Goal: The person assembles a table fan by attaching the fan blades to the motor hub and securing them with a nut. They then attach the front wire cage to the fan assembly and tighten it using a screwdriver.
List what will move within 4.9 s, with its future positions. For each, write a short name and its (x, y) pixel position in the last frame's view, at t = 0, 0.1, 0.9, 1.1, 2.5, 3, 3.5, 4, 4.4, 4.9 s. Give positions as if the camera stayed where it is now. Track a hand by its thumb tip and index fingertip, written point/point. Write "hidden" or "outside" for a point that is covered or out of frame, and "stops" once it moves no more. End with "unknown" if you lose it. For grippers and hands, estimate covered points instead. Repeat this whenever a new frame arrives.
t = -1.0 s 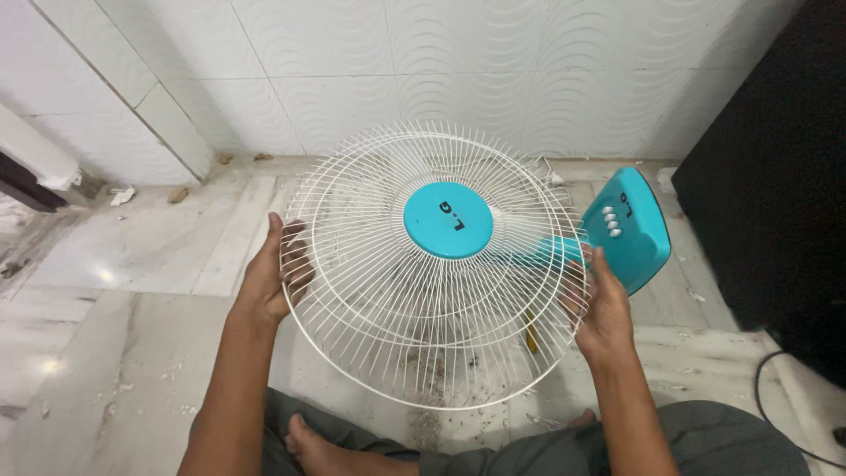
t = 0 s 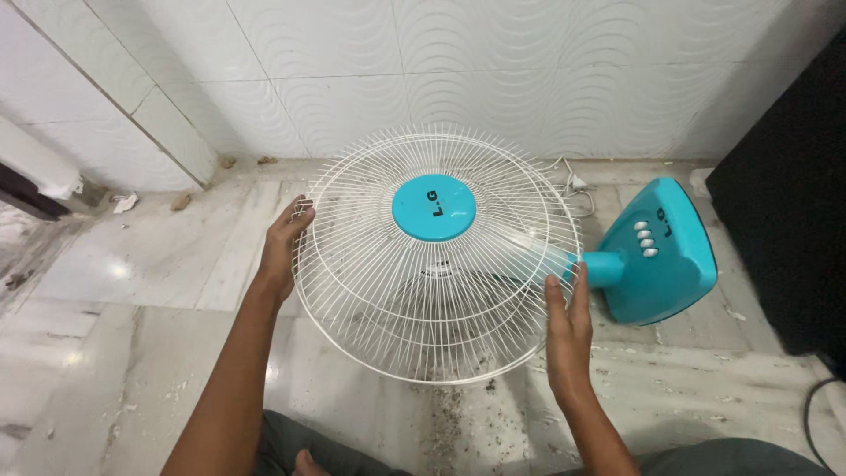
white wire front fan cage with turquoise center cap: (434, 217) (432, 216) (425, 222) (428, 228) (429, 230) (426, 231) (427, 234) (419, 229) stops
right hand: (553, 281)/(581, 265) (558, 285)/(587, 267) (561, 299)/(585, 273) (561, 298)/(585, 271) (562, 293)/(588, 272) (556, 292)/(583, 268) (567, 290)/(592, 268) (539, 290)/(579, 262) stops

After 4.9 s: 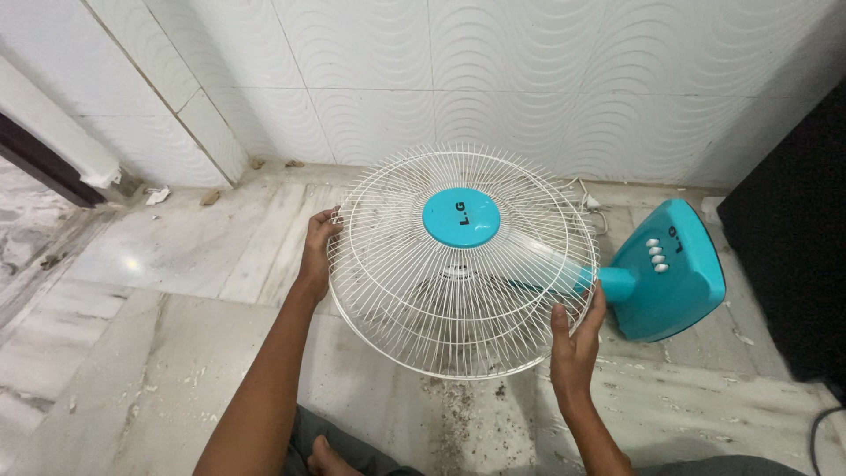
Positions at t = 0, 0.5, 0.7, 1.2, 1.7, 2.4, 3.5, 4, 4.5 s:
white wire front fan cage with turquoise center cap: (461, 226) (460, 224) (457, 223) (452, 223) (453, 223) (453, 225) (475, 242) stops
left hand: (337, 227)/(338, 213) (334, 225)/(334, 212) (335, 226)/(335, 213) (330, 229)/(331, 216) (334, 229)/(333, 217) (331, 226)/(333, 216) (279, 310)/(292, 288) (307, 325)/(324, 290) (322, 316)/(339, 282)
right hand: (558, 306)/(598, 282) (563, 305)/(599, 282) (549, 306)/(595, 279) (548, 307)/(595, 278) (557, 304)/(596, 277) (555, 304)/(595, 276) (656, 306)/(637, 285) (760, 312)/(696, 277) (755, 314)/(692, 279)

